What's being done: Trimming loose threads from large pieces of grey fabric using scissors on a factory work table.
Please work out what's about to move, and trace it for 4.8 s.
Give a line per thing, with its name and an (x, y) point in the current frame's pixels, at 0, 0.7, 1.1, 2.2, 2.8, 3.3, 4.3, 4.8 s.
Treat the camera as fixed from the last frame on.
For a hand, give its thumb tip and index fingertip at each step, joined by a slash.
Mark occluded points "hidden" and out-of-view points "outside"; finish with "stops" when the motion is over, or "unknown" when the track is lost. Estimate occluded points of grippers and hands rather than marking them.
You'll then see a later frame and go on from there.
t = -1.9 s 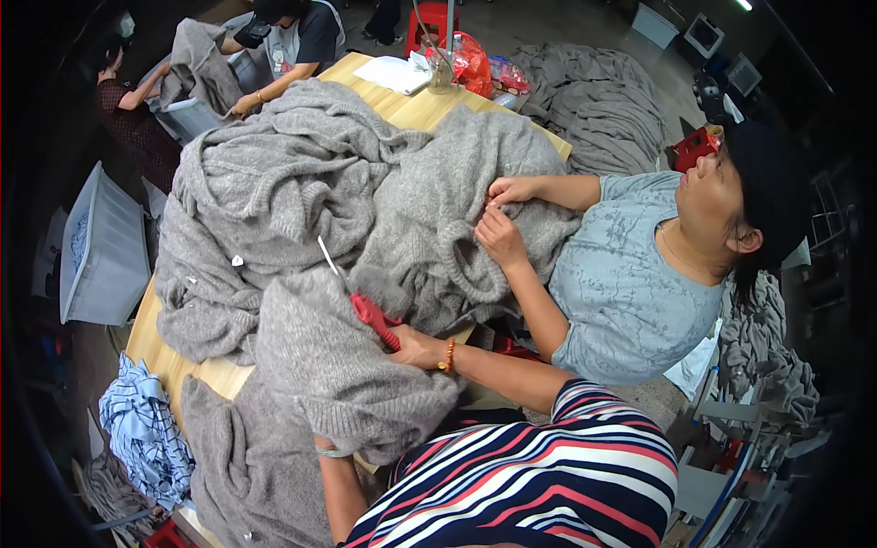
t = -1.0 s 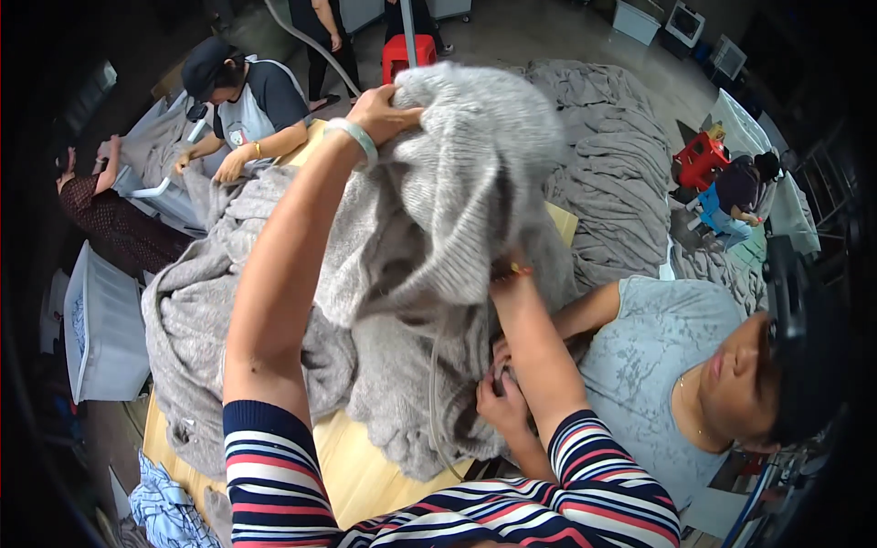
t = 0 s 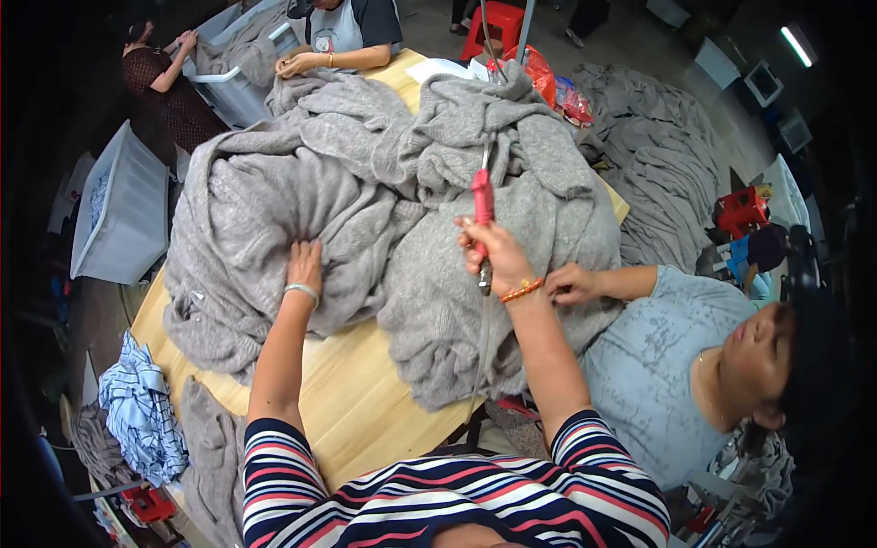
red air blow gun: (482, 196) (457, 252) (463, 259) (451, 290) (420, 296) (391, 204) (404, 227) (410, 238)
pile of grey knit cardigans: (274, 233) (304, 195) (326, 178) (308, 226) (276, 253) (279, 265) (302, 275) (286, 283)
left hand: (315, 269)/(318, 241) (397, 201)/(393, 152) (468, 180)/(488, 158) (296, 147)/(312, 122) (289, 369)/(280, 319) (198, 289)/(180, 296) (290, 337)/(277, 326) (224, 346)/(200, 346)
right hand: (470, 221)/(462, 222) (443, 280)/(434, 283) (450, 290)/(441, 293) (441, 322)/(434, 323) (411, 335)/(407, 333) (380, 223)/(381, 222) (375, 246)/(363, 253) (395, 265)/(403, 259)

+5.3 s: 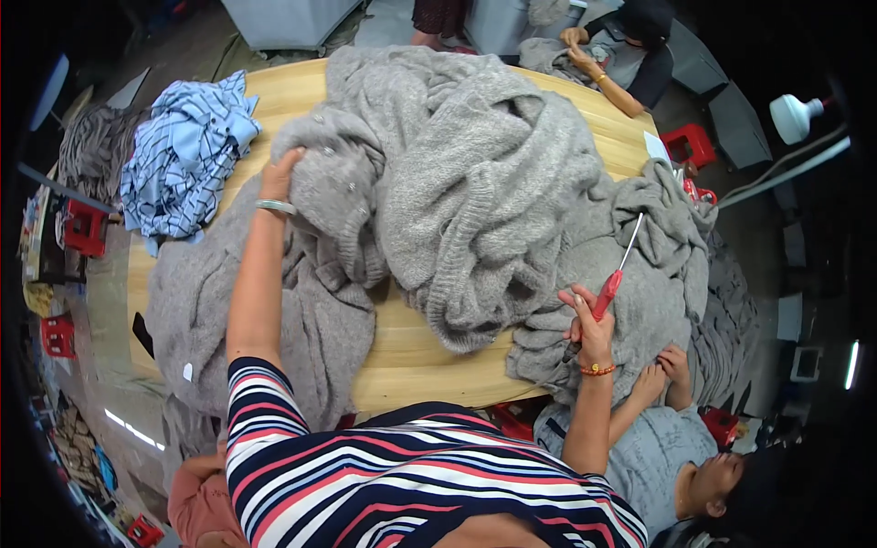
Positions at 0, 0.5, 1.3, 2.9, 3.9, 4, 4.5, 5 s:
red air blow gun: (610, 289) (605, 288) (573, 271) (635, 292) (586, 316) (599, 324) (561, 343) (555, 362)
grey knit cardigan: (333, 178) (355, 43) (476, 136) (556, 101) (540, 171) (553, 176) (519, 174) (514, 174)
left hand: (301, 151)/(304, 147) outside (479, 135)/(467, 133) (556, 154)/(606, 127) (522, 233)/(552, 203) (548, 240)/(584, 218) (537, 237)/(546, 224) (523, 245)/(544, 235)
right hand: (581, 298)/(575, 289) (577, 297)/(567, 287) (549, 283)/(542, 271) (613, 294)/(598, 294) (586, 334)/(596, 328) (593, 336)/(610, 325) (564, 358)/(569, 349) (557, 379)/(561, 369)

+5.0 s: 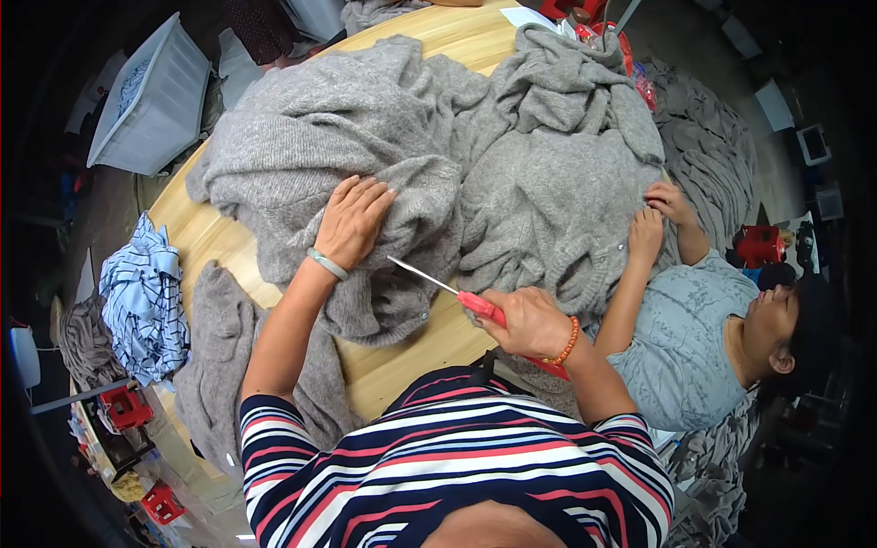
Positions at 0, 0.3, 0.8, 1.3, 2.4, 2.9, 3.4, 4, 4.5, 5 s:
red air blow gun: (476, 304) (500, 290) (498, 293) (466, 305) (469, 299) (479, 283) (508, 278) (533, 279) (509, 289) (553, 281)
grey knit cardigan: (332, 158) (341, 159) (342, 164) (346, 159) (339, 160) (346, 155) (348, 155) (308, 167) (326, 147) (288, 95)
left hand: (379, 212)/(390, 191) (367, 243)/(356, 202) (343, 236)/(343, 196) (318, 238)/(346, 203) (334, 236)/(351, 204) (400, 205)/(405, 176) (434, 201)/(429, 175) (366, 210)/(345, 193) (205, 146)/(209, 145) (353, 109)/(380, 85)
right hand: (486, 321)/(490, 307) (500, 302)/(503, 288) (499, 304)/(502, 291) (475, 318)/(475, 301) (478, 309)/(478, 293) (488, 294)/(490, 281) (514, 290)/(518, 280) (523, 291)/(526, 280) (504, 303)/(502, 290) (540, 291)/(543, 279)

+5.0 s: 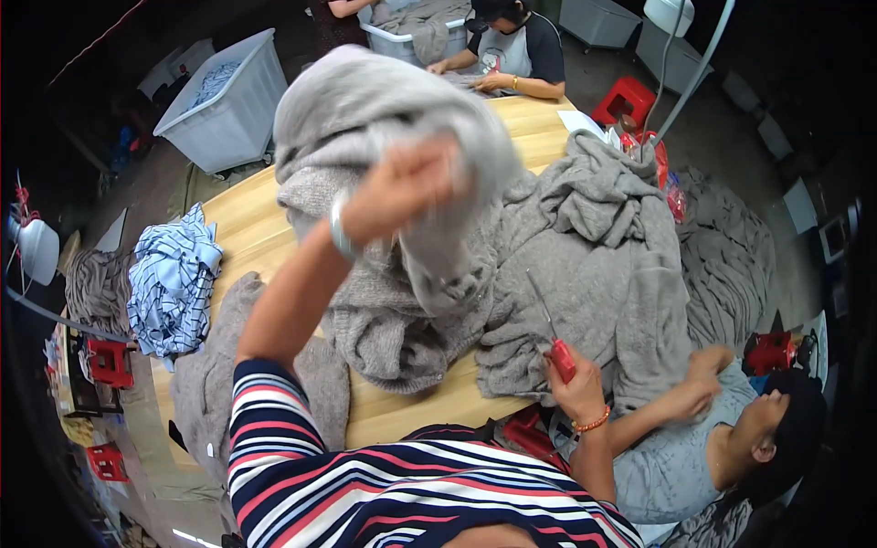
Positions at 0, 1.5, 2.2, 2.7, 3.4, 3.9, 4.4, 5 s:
red air blow gun: (562, 358) (508, 377) (522, 349) (515, 306) (539, 356) (559, 344) (498, 335) (517, 338)
grey knit cardigan: (397, 158) (379, 235) (380, 234) (379, 224) (388, 243) (415, 216) (213, 305) (265, 369)
left hand: (443, 183)/(462, 170) (426, 300)/(417, 270) (460, 237)/(439, 220) (453, 238)/(451, 239) (413, 354)/(432, 326) (247, 209)/(249, 188) (69, 423)/(57, 409) (303, 410)/(288, 378)
right hand: (549, 364)/(553, 355) (508, 388)/(517, 383) (519, 359)/(525, 351) (516, 324)/(524, 323) (528, 369)/(531, 360) (539, 354)/(541, 347) (490, 349)/(492, 338) (509, 350)/(514, 342)

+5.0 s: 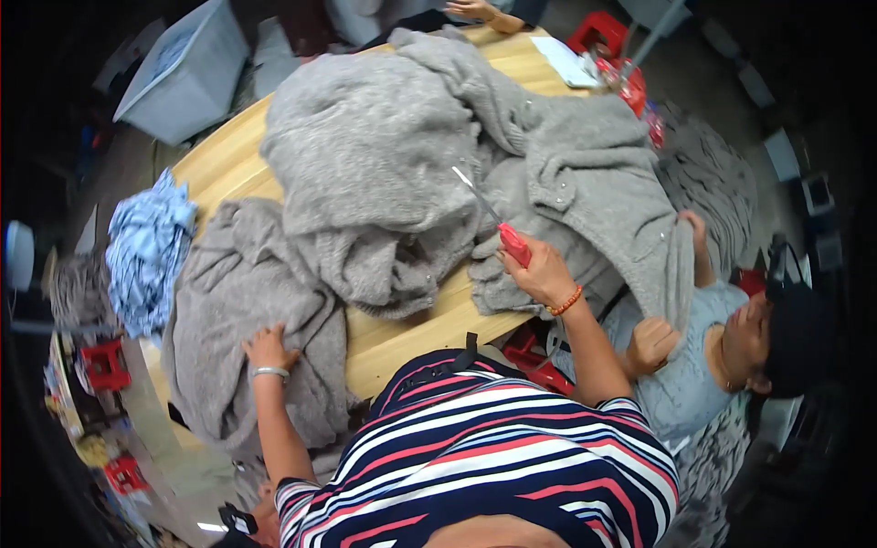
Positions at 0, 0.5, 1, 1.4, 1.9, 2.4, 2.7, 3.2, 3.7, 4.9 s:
red air blow gun: (513, 242) (532, 272) (521, 257) (507, 258) (505, 266) (503, 281) (453, 293) (387, 310) (345, 304) (380, 287)
grey knit cardigan: (254, 322) (236, 367) stops
grey knit cardigan: (363, 144) (410, 130) (362, 114) (276, 179) (254, 226) (250, 215) (238, 247) (253, 257) (239, 259) (250, 261)
left hand: (297, 350)/(277, 319) (424, 212)/(435, 194) (289, 117)/(302, 109) (218, 244)/(222, 243) (271, 281)/(260, 262) (232, 234)/(224, 220) (283, 343)/(279, 321) (273, 272)/(265, 270) (274, 292)/(272, 284) (303, 293)/(280, 277)
right hand: (505, 254)/(509, 247) (526, 281)/(531, 275) (517, 267)/(520, 261) (502, 270)/(504, 260) (496, 275)/(498, 267) (494, 292)/(495, 283) (447, 302)/(447, 289) (389, 318)/(390, 308) (354, 308)/(364, 297) (381, 298)/(385, 287)

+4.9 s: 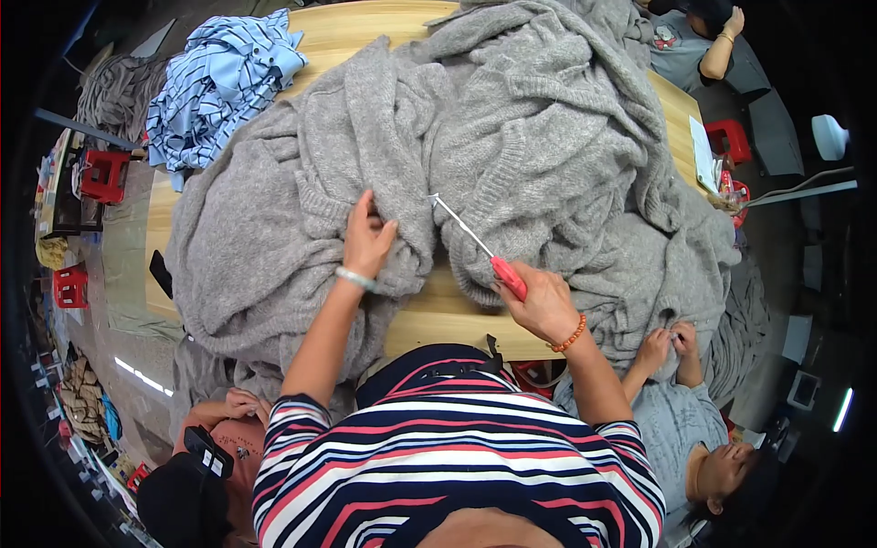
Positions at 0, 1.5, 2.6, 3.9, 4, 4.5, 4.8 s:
red air blow gun: (506, 275) (483, 281) (523, 291) (621, 288) (609, 295) (579, 331) (603, 307)
grey knit cardigan: (370, 164) (375, 157) (248, 144) (341, 208) stops
grey knit cardigan: (500, 151) (500, 151) (500, 151) (539, 99) (519, 104) (525, 114) (551, 94)
left hand: (393, 226)/(373, 194) (376, 202)/(383, 198) (126, 218)/(109, 168) (558, 190)/(556, 158) (529, 202)/(534, 187) (543, 176)/(552, 173) (593, 188)/(600, 147)
right hand: (503, 288)/(508, 277) (487, 299)/(500, 294) (512, 303)/(520, 296) (614, 292)/(616, 284) (601, 303)/(604, 295) (575, 342)/(580, 334) (595, 314)/(598, 312)

